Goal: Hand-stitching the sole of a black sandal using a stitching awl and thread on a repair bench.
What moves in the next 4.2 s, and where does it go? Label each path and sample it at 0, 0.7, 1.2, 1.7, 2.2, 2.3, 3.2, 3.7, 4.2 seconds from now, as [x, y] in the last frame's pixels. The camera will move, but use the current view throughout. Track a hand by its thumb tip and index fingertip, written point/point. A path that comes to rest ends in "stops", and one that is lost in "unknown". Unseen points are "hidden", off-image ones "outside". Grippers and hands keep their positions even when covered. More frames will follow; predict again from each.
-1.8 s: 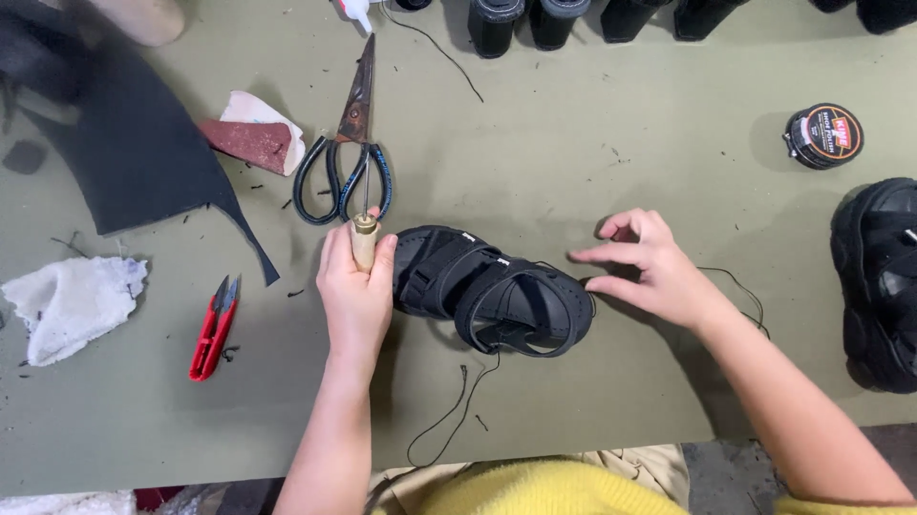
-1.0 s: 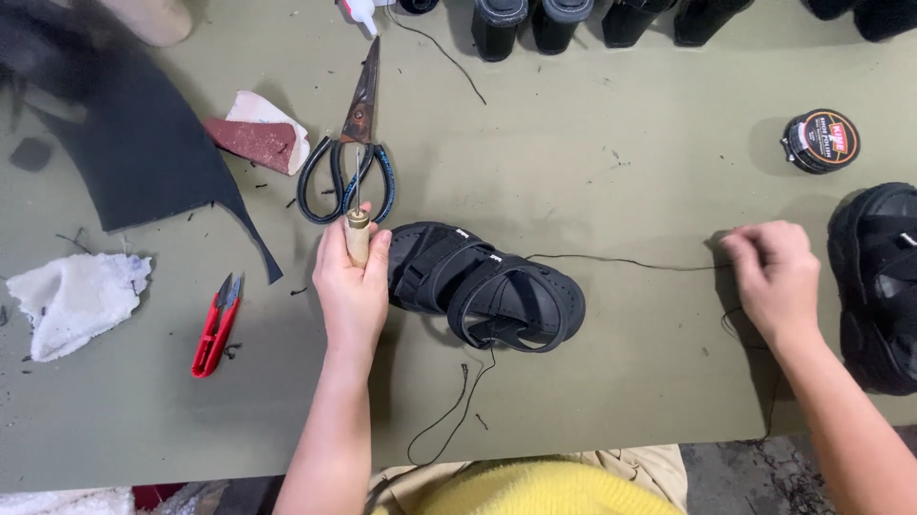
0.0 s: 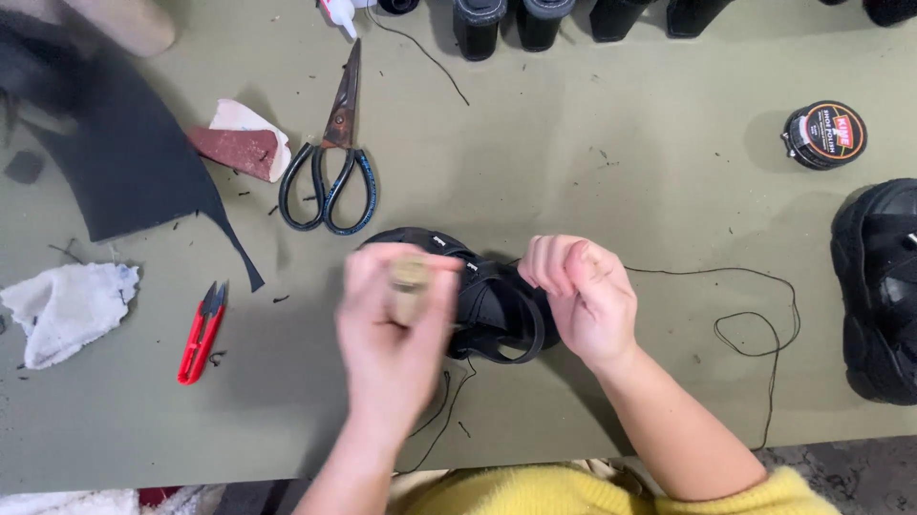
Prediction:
black strapped sandal: [480, 296] [426, 282] [428, 283] [427, 282] [426, 282] [426, 283] [465, 296] [453, 292] [449, 293]
wooden-handled stitching awl: [410, 278] [553, 269] [541, 270] [543, 282] [546, 277] [540, 273] [440, 356] [467, 320] [466, 317]
left hand: [442, 276]/[450, 271] [538, 291]/[531, 300] [543, 296]/[532, 311] [543, 300]/[535, 306] [548, 296]/[537, 300] [544, 290]/[536, 292] [424, 397]/[422, 355] [454, 356]/[442, 322] [453, 350]/[438, 333]
right hand: [581, 242]/[568, 300] [562, 266]/[546, 309] [573, 271]/[546, 312] [555, 280]/[543, 325] [559, 271]/[552, 319] [558, 268]/[543, 314] [577, 274]/[575, 234] [539, 310]/[539, 276] [538, 312]/[536, 280]

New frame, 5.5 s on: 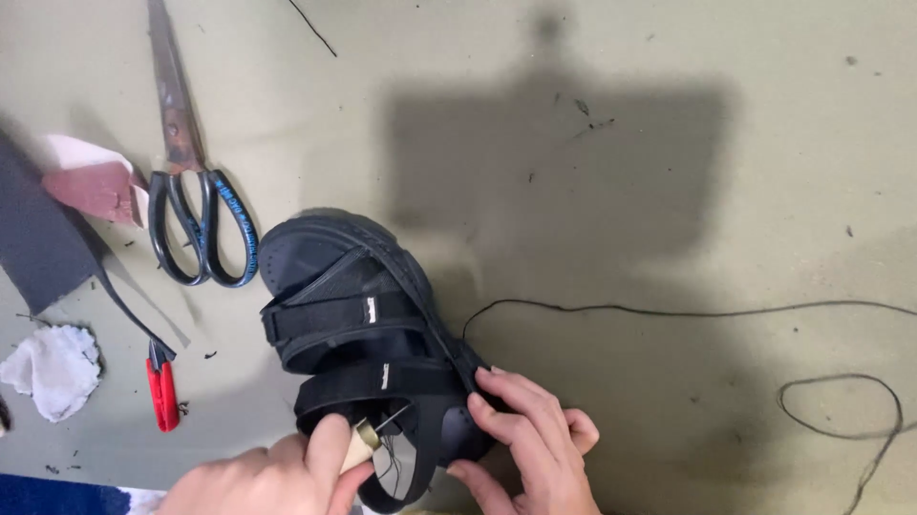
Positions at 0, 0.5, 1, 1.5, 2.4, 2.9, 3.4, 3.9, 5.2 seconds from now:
black strapped sandal: [375, 351] [381, 340] [382, 343] [389, 334] [391, 330] [378, 338] [376, 330] [371, 334] [384, 322]
wooden-handled stitching awl: [364, 438] [374, 453] [377, 454] [365, 440] [383, 441] [365, 461] [371, 429] [375, 433] [386, 387]
left hand: [364, 461]/[323, 430] [383, 475]/[330, 448] [383, 485]/[329, 458] [361, 474]/[336, 428] [383, 446]/[359, 402] [366, 463]/[376, 454] [367, 464]/[338, 417] [380, 471]/[337, 429] [395, 411]/[359, 416]
right hand: [444, 458]/[469, 407] [462, 445]/[484, 403] [464, 446]/[488, 401] [481, 431]/[485, 372] [498, 421]/[486, 374] [480, 424]/[479, 377] [462, 443]/[488, 373] [460, 438]/[483, 371] [572, 420]/[533, 432]

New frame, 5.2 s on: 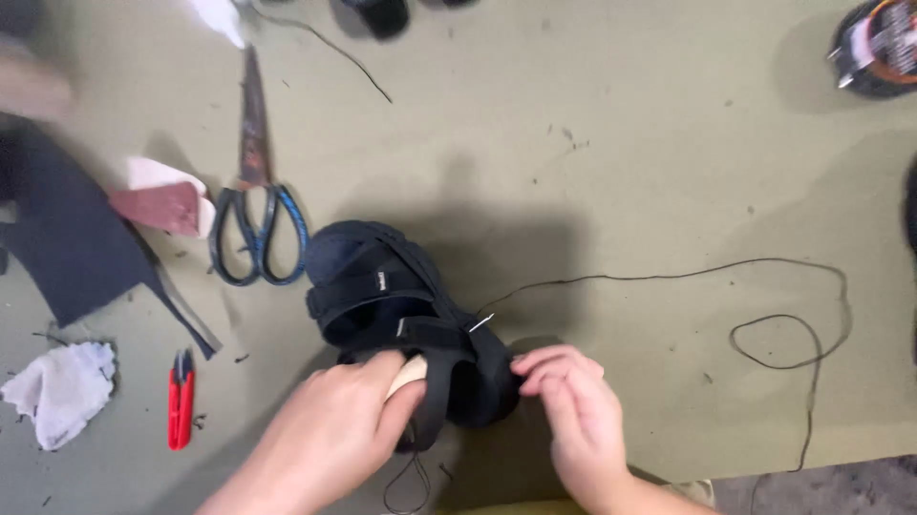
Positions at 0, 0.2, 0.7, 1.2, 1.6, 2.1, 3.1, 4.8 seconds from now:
black strapped sandal: [408, 322] [408, 297] [388, 283] [374, 288] [374, 293] [374, 287] [369, 290] [366, 284]
wooden-handled stitching awl: [411, 372] [406, 334] [419, 330] [401, 340] stops
long black thread: [759, 259] [759, 259] [725, 304] [748, 297] [763, 285] [735, 300] [646, 134] hidden
left hand: [419, 390]/[390, 397] [411, 360]/[398, 354] [432, 355]/[418, 330] [414, 357]/[400, 332] [414, 365]/[400, 337] [409, 366]/[398, 333] [402, 367]/[394, 347] [407, 363]/[393, 331]
right hand: [554, 375]/[528, 394] [596, 343]/[583, 388] [562, 346]/[558, 339] [581, 306]/[572, 342] [640, 211]/[622, 271] [426, 184]/[391, 184] [598, 211]/[607, 227] unknown

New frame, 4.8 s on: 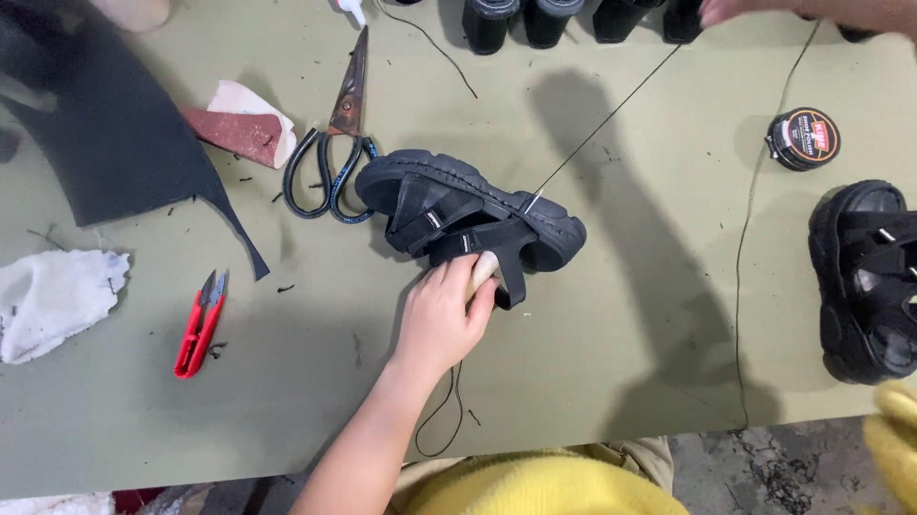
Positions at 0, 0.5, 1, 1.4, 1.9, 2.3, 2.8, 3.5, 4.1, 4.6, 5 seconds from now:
long black thread: hidden hidden [661, 190] [693, 186] [626, 134] [588, 123] [581, 182] [704, 201] [725, 203] [730, 203] [688, 194]

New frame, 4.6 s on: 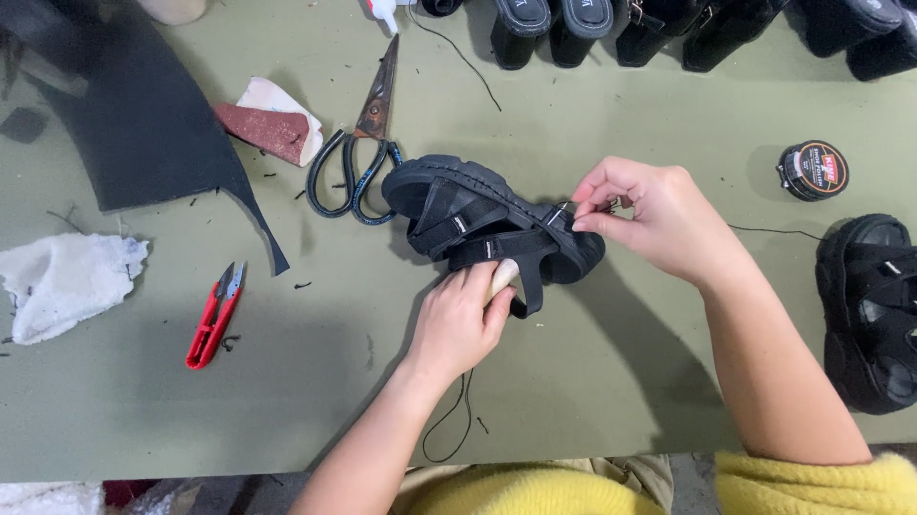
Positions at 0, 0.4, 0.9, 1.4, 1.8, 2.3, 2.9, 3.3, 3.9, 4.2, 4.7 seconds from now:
long black thread: [739, 227] [700, 217] [694, 215] [715, 223] stops
left hand: [507, 294]/[498, 268] [506, 292]/[497, 266] [505, 288]/[496, 263] [509, 285]/[498, 263] [516, 280]/[505, 255] [515, 289]/[497, 259] [514, 300]/[495, 269] [505, 306]/[489, 274] [502, 310]/[486, 279] [493, 303]/[485, 274] [493, 311]/[485, 279]
right hand: [586, 224]/[584, 209] [585, 219]/[581, 210] [563, 247]/[577, 211] [554, 248]/[580, 209] [553, 233]/[568, 204] [555, 228]/[566, 202] [554, 226]/[564, 204] [565, 233]/[569, 204] stops

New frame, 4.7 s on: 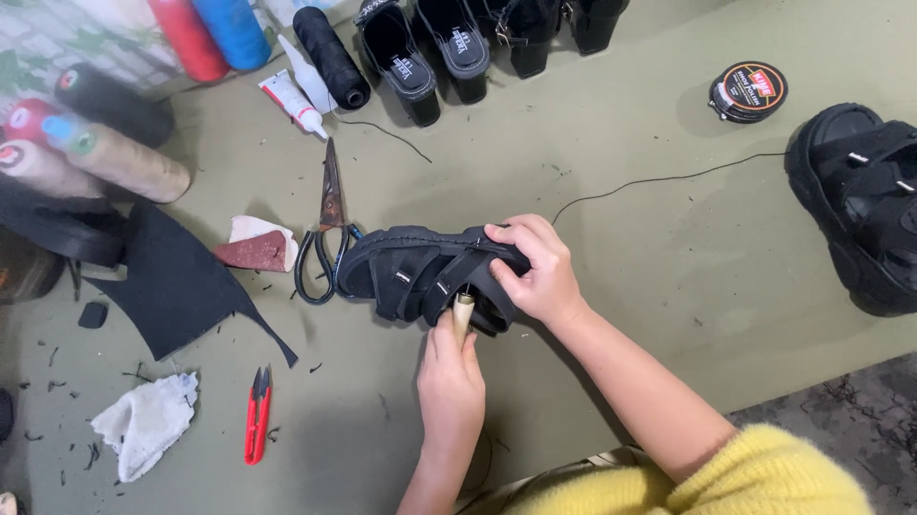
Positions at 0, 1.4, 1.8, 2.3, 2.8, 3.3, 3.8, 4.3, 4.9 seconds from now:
black strapped sandal: [433, 275] [430, 275] [432, 272] [430, 272] [438, 271] [441, 255] [441, 253] [439, 254] [441, 273]
wooden-handled stitching awl: [464, 303] [463, 314] [461, 334] [463, 347] [465, 341] [478, 328] [480, 337] [476, 328] [478, 337]
left hand: [469, 338]/[452, 313] [465, 353]/[471, 333] [465, 371]/[473, 350] [469, 385]/[476, 370] [473, 376]/[480, 365] [486, 366]/[494, 356] [489, 373]/[499, 367] [486, 364]/[494, 353] [482, 367]/[496, 358]
right hand: [500, 256]/[492, 232] [493, 249]/[487, 226] [487, 244]/[481, 218] [488, 247]/[486, 202] [496, 249]/[492, 199] [505, 240]/[516, 195] [510, 244]/[520, 190] stops

